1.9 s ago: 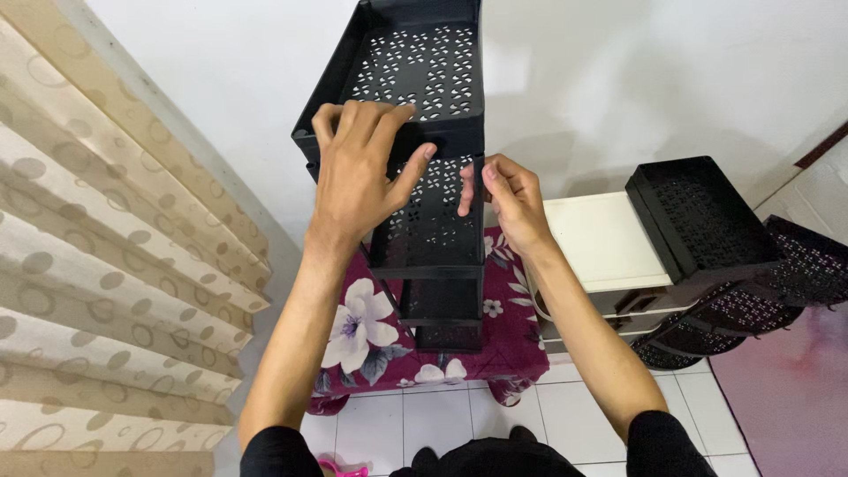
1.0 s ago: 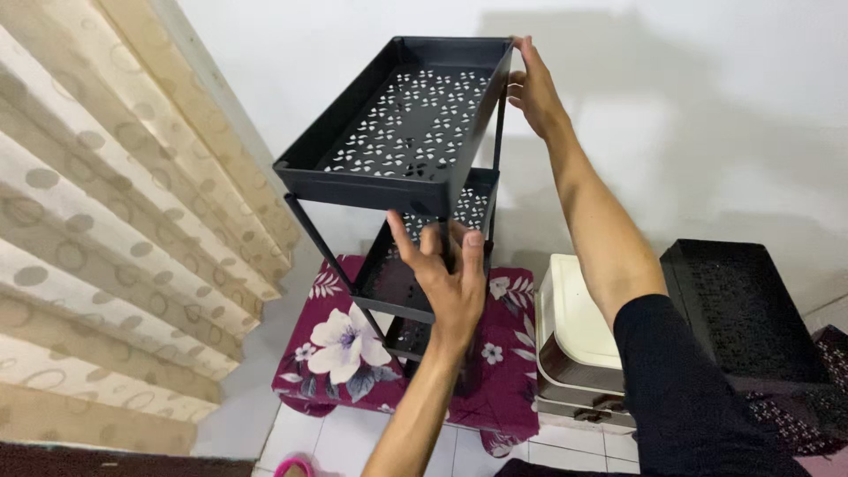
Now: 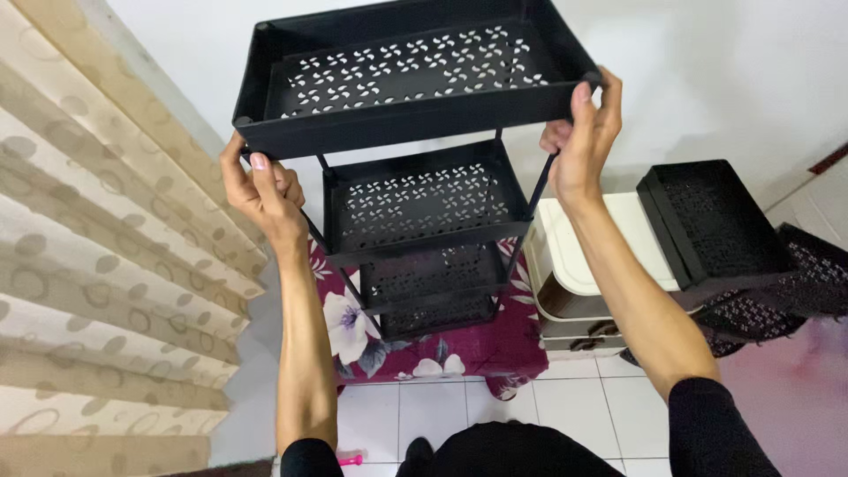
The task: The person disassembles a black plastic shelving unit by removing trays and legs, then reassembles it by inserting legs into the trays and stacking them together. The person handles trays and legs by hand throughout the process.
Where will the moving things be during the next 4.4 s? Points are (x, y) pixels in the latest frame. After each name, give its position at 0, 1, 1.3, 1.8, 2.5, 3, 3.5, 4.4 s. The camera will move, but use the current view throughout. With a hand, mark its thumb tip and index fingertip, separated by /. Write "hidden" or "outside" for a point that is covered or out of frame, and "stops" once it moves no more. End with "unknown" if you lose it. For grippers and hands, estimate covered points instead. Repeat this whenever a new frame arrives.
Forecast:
black perforated tray: (411, 73) (408, 83) (423, 69) (422, 60) (411, 44) (389, 52) (460, 131) (731, 204)
black plastic leg rod: (547, 167) (536, 180) (537, 175) (536, 177) (535, 176) (547, 162) stops
left hand: (255, 155)/(249, 132) (475, 140)/(451, 90) (516, 113)/(479, 107) (515, 117)/(472, 111) (515, 113)/(473, 108) (511, 135)/(459, 131) (571, 269)/(528, 253) (686, 360)/(619, 268)
right hand: (583, 82)/(578, 71) (555, 122)/(555, 88) (550, 128)/(547, 112) (554, 129)/(531, 147) (563, 116)/(525, 143) (573, 106)/(542, 103) (711, 112)/(657, 79) (838, 305)/outside

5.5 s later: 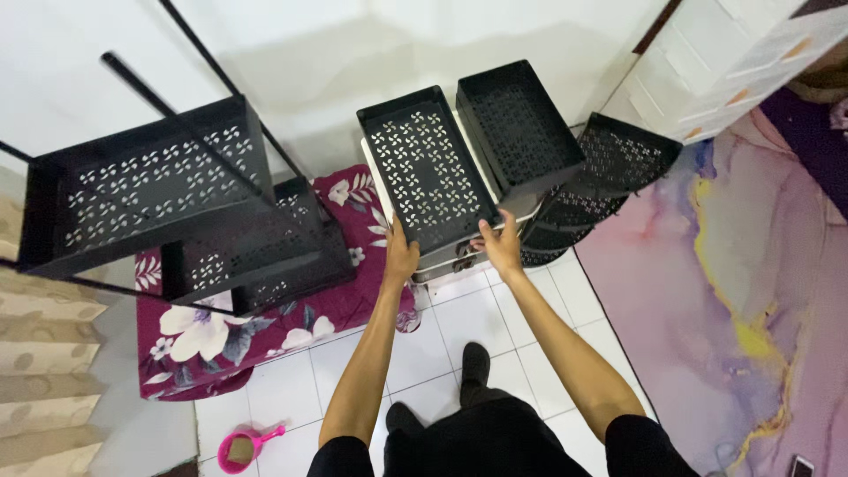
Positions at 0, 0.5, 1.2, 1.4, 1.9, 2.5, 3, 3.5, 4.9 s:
black plastic leg rod: (192, 130) (192, 130) (192, 130) (192, 130) (192, 130) (169, 127) (196, 132) (170, 131) (193, 126)
left hand: (412, 243)/(393, 210) (410, 237)/(393, 206) (412, 233)/(396, 204) (412, 230)/(394, 203) (325, 260)/(322, 250) (223, 212)/(206, 196) (240, 217)/(222, 219) (236, 211)/(216, 214) (228, 221)/(224, 217)
right hand: (482, 222)/(497, 212) (472, 219)/(491, 207) (475, 223)/(496, 209) (475, 231)/(495, 212) (402, 225)/(399, 220) (201, 162)/(199, 141) (215, 147)/(226, 174) (194, 129)/(211, 173) (218, 149)/(230, 179)

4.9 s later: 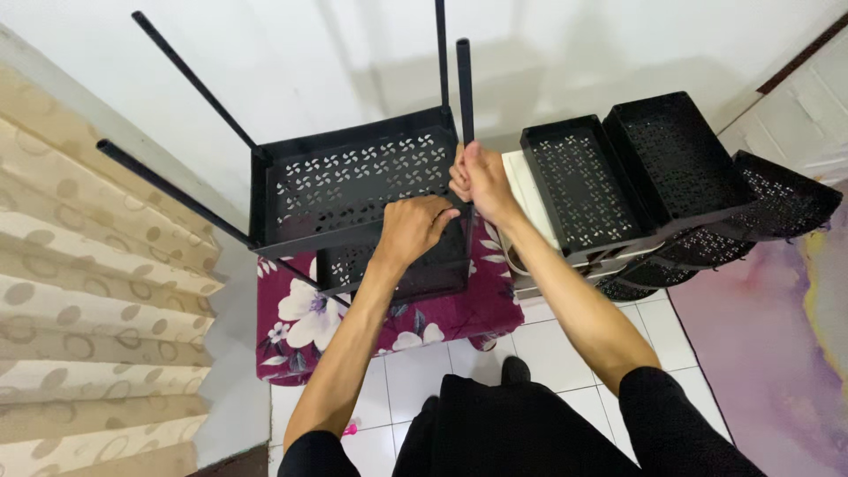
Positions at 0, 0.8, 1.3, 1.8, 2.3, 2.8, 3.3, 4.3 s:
black plastic leg rod: (468, 122) (468, 113) (469, 102) (495, 164) (624, 163) (588, 180) (596, 174) (585, 172)
left hand: (458, 215)/(450, 212) (458, 210)/(450, 209) (458, 206)/(453, 188) (510, 195)/(510, 196) (571, 216)/(559, 210) (551, 237)/(532, 226) (555, 231)/(539, 219) (434, 115)/(424, 110)
right hand: (476, 146)/(465, 176) (483, 128)/(468, 165) (476, 144)/(468, 122) (517, 246)/(519, 233) (610, 227)/(615, 224) (587, 218)/(592, 219) (588, 214)/(597, 207) (455, 49)/(436, 53)

